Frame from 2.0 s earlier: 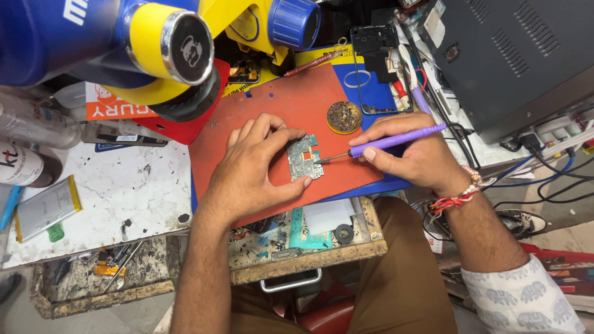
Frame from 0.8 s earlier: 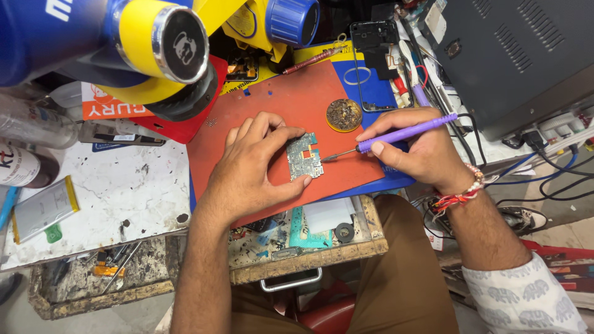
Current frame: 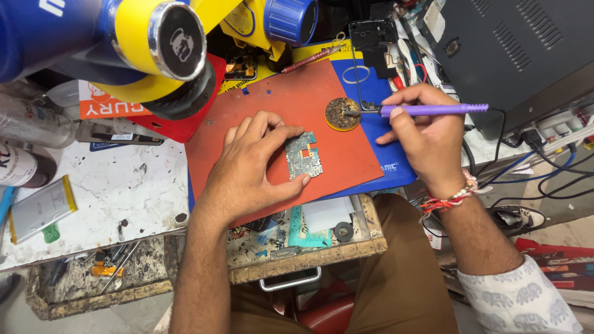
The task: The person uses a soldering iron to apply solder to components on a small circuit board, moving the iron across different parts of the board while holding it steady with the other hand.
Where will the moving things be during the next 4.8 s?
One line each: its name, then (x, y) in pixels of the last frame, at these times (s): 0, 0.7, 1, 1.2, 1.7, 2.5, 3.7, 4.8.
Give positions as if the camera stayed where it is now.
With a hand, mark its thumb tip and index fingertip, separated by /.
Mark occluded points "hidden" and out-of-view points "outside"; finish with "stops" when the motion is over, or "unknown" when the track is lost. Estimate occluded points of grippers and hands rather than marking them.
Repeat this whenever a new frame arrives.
purple soldering iron: (420, 110) (421, 117) (399, 135) (398, 136) (399, 133) (397, 137) (393, 138) (390, 141)
right hand: (393, 108)/(389, 103) (388, 116)/(383, 110) (374, 145)/(366, 138) (373, 145)/(366, 139) (374, 144)/(365, 138) (372, 145)/(365, 139) (369, 149)/(362, 141) (364, 153)/(356, 144)

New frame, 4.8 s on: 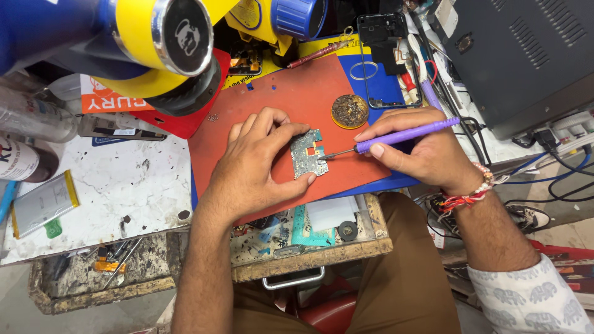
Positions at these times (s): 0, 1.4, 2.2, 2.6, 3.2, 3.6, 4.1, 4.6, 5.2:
purple soldering iron: (396, 137) (415, 126) (425, 115) (407, 133) (405, 135) stops
right hand: (370, 150)/(361, 140) (389, 132)/(381, 125) (396, 119)/(387, 113) (379, 143)/(371, 136) (379, 144)/(372, 137) (378, 145)/(371, 137) stops

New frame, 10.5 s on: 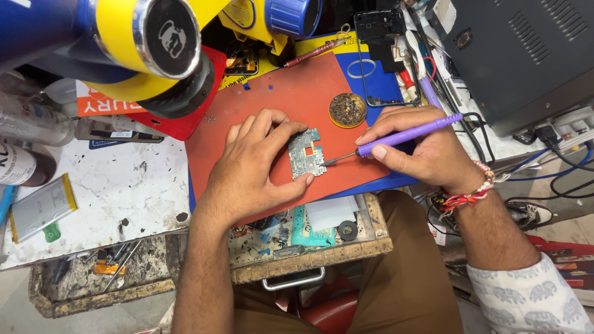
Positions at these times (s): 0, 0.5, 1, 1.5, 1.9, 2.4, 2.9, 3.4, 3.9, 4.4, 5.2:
purple soldering iron: (398, 138) (403, 136) (404, 133) (415, 110) (422, 99) (425, 102) (423, 105) (419, 124) (409, 137) (409, 137) (401, 137)
left hand: (308, 183)/(304, 129) (309, 183)/(305, 130) (310, 183)/(306, 130) (309, 180)/(304, 127) (311, 178)/(305, 129) (308, 174)/(304, 123) (325, 175)/(310, 121) (307, 188)/(307, 134) (317, 177)/(287, 142) (296, 176)/(296, 143) (300, 176)/(300, 143)
right hand: (373, 151)/(366, 144) (377, 147)/(369, 140) (379, 143)/(370, 135) (389, 115)/(378, 110) (398, 98)/(387, 90) (398, 99)/(392, 97) (398, 103)/(392, 99) (391, 130)/(383, 115) (387, 146)/(376, 133) (385, 146)/(375, 134) (377, 146)/(368, 135)

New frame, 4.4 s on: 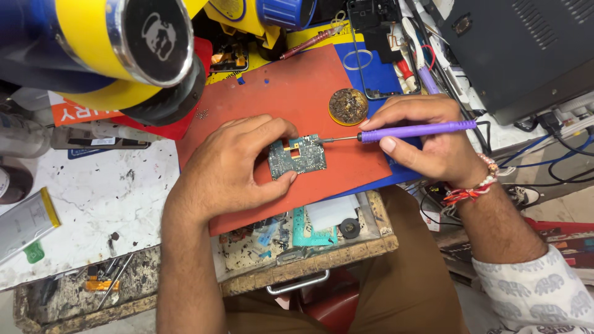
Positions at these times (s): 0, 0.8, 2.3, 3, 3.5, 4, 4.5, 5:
left hand: (290, 177)/(289, 141) (294, 176)/(293, 141) (290, 171)/(298, 131) (290, 164)/(303, 126) (291, 164)/(302, 126) (291, 165)/(302, 127) (292, 167)/(302, 127) (290, 167)/(297, 127)
right hand: (383, 141)/(372, 129) (374, 141)/(364, 130) (380, 136)/(369, 125) (377, 138)/(368, 128) (375, 139)/(367, 128) (375, 140)/(366, 130) (375, 141)/(367, 132) (379, 129)/(369, 122)

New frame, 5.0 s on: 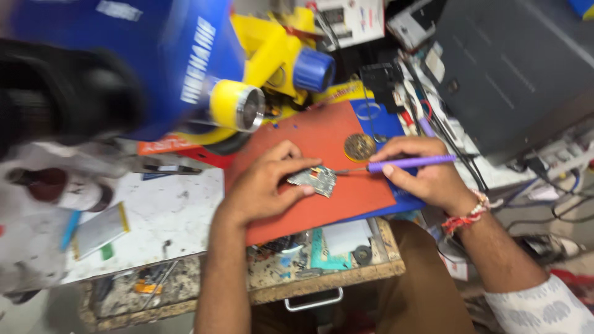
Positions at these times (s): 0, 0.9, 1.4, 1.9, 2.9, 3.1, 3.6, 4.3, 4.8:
purple soldering iron: (403, 163) (390, 149) (394, 155) (386, 165) (388, 172) (385, 175) stops
small circuit board: (314, 179) (297, 173) (300, 175) (302, 180) (295, 188) stops
left hand: (311, 195)/(317, 163) (297, 188)/(291, 157) (300, 190)/(292, 160) (300, 195)/(295, 169) (289, 209)/(303, 172) (293, 207)/(297, 169) (295, 207)/(296, 177) stops
right hand: (385, 168)/(377, 161) (371, 154)/(360, 150) (372, 157)/(361, 153) (369, 167)/(360, 160) (369, 179)/(360, 170) (366, 183)/(357, 174) stops

